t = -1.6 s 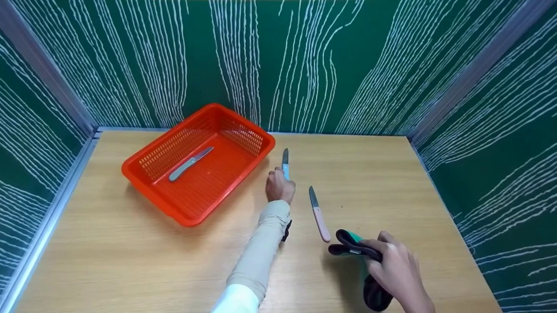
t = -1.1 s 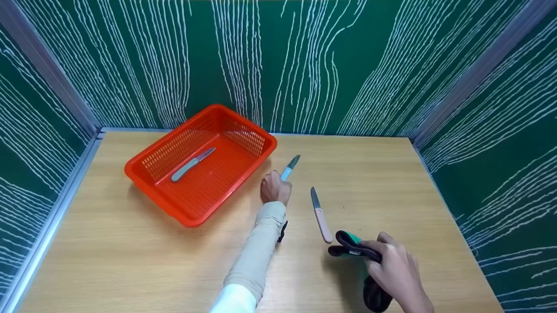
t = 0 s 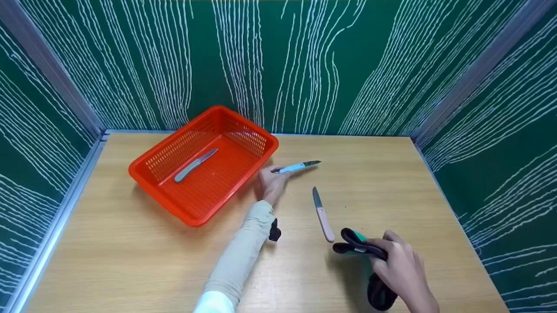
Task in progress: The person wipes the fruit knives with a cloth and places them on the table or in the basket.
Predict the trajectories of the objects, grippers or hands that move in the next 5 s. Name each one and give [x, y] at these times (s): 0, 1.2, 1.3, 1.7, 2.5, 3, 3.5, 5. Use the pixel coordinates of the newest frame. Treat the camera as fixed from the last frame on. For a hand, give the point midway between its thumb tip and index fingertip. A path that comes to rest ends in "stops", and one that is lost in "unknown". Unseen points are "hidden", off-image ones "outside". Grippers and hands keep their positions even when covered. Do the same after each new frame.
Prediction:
light blue fruit knife: [297, 167] [307, 183] [306, 190] [302, 215] [299, 224] [296, 224] [293, 226] [288, 224]
green cloth with black edging: [369, 263] [375, 248] [375, 243] [370, 229] [329, 223] [331, 228] [358, 231] [333, 229]
left hand: [300, 169] [295, 184] [293, 190] [288, 214] [289, 223] [282, 227] [279, 229] [275, 229]
right hand: [381, 245] [395, 230] [396, 226] [399, 212] [340, 231] [350, 233] [371, 218] [349, 226]

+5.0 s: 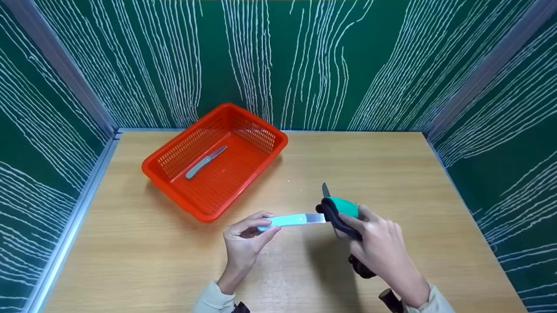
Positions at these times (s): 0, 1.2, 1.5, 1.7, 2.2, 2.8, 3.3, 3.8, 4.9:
light blue fruit knife: [299, 220] [297, 217] [308, 215] [311, 213] [306, 215] [304, 216] [305, 217] [310, 217] [300, 217]
green cloth with black edging: [345, 224] [370, 210] [346, 217] [340, 209] [339, 216] [365, 220] [370, 207] [336, 213] [362, 231]
left hand: [287, 224] [286, 222] [297, 221] [300, 219] [295, 220] [292, 222] [295, 223] [302, 222] [287, 221]
right hand: [361, 222] [387, 195] [359, 204] [348, 215] [351, 216] [377, 208] [386, 192] [349, 213] [375, 223]

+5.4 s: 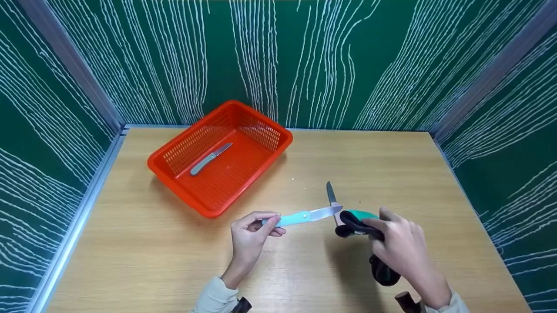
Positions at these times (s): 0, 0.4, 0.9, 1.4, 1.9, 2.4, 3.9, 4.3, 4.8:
light blue fruit knife: [303, 217] [305, 216] [304, 220] [312, 224] [311, 220] [312, 221] [312, 224] stops
green cloth with black edging: [367, 235] [367, 236] [376, 230] [361, 219] [339, 214] [336, 218] [338, 219] [339, 223] [352, 225]
left hand: [289, 216] [292, 219] [292, 223] [300, 227] [302, 224] [299, 226] [302, 228] [300, 231] [295, 230]
right hand: [381, 226] [381, 228] [389, 216] [381, 200] [347, 222] [352, 224] [351, 227] [355, 228] [368, 222]

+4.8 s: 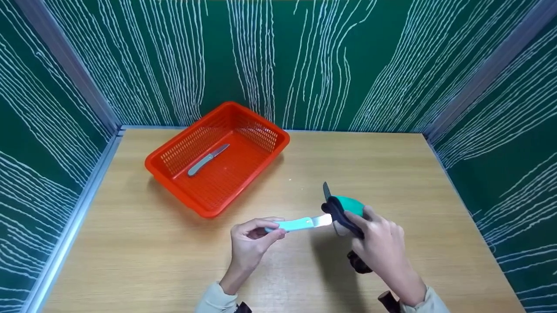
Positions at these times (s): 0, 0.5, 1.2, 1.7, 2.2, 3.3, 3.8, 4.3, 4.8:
light blue fruit knife: [305, 223] [306, 223] [311, 224] [308, 223] [303, 222] [311, 220] [309, 223] [298, 216] [268, 187]
green cloth with black edging: [348, 223] [357, 217] [336, 219] [336, 221] [345, 220] [337, 218] [333, 221] [351, 223] [357, 233]
left hand: [293, 228] [295, 228] [298, 227] [295, 228] [291, 227] [298, 226] [295, 228] [284, 220] [264, 202]
right hand: [364, 220] [373, 207] [347, 228] [354, 224] [364, 218] [351, 218] [351, 225] [367, 220] [371, 225]

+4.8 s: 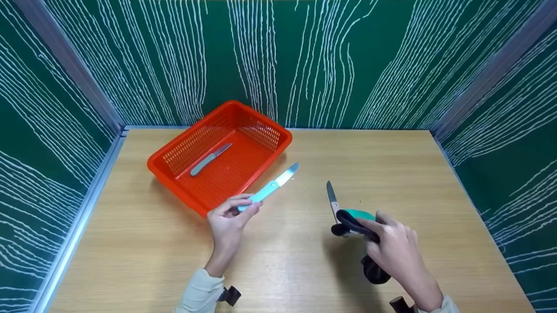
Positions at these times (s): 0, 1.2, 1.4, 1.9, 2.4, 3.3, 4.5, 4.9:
light blue fruit knife: [270, 188] [223, 151] [222, 151] [217, 155] [216, 163] stops
green cloth with black edging: [361, 235] [368, 240] [367, 242] [369, 243] [373, 242] [375, 242] [375, 244] [374, 251]
left hand: [266, 203] [226, 155] [224, 153] [220, 154] [211, 163] [223, 157] [288, 146] [304, 162]
right hand: [375, 226] [381, 230] [379, 231] [383, 233] [386, 232] [389, 232] [390, 235] [387, 238]

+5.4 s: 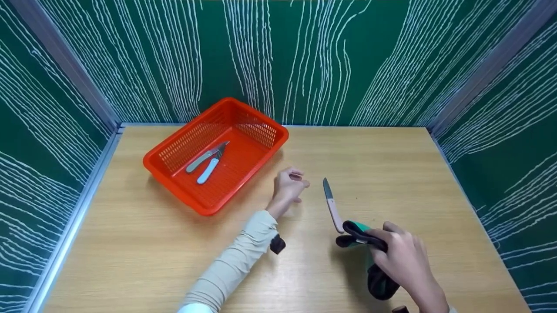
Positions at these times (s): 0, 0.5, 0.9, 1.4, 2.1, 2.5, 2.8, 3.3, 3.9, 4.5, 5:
pink fruit knife: [332, 205] [332, 205] [332, 205] [333, 203] [337, 202] [341, 205] [338, 203] [336, 195] [337, 186] [333, 205] [332, 212]
green cloth with black edging: [368, 250] [368, 251] [368, 254] [370, 257] [373, 258] [374, 260] [376, 260] [377, 260] [382, 255] [395, 229] [375, 221]
left hand: [318, 179] [333, 193] [341, 203] [354, 212] [352, 215] [345, 210] [343, 209] [338, 191] [332, 185] [323, 204] [321, 214]
right hand: [381, 237] [383, 239] [382, 240] [384, 243] [386, 244] [388, 245] [389, 244] [390, 243] [401, 235] [426, 209] [403, 202]

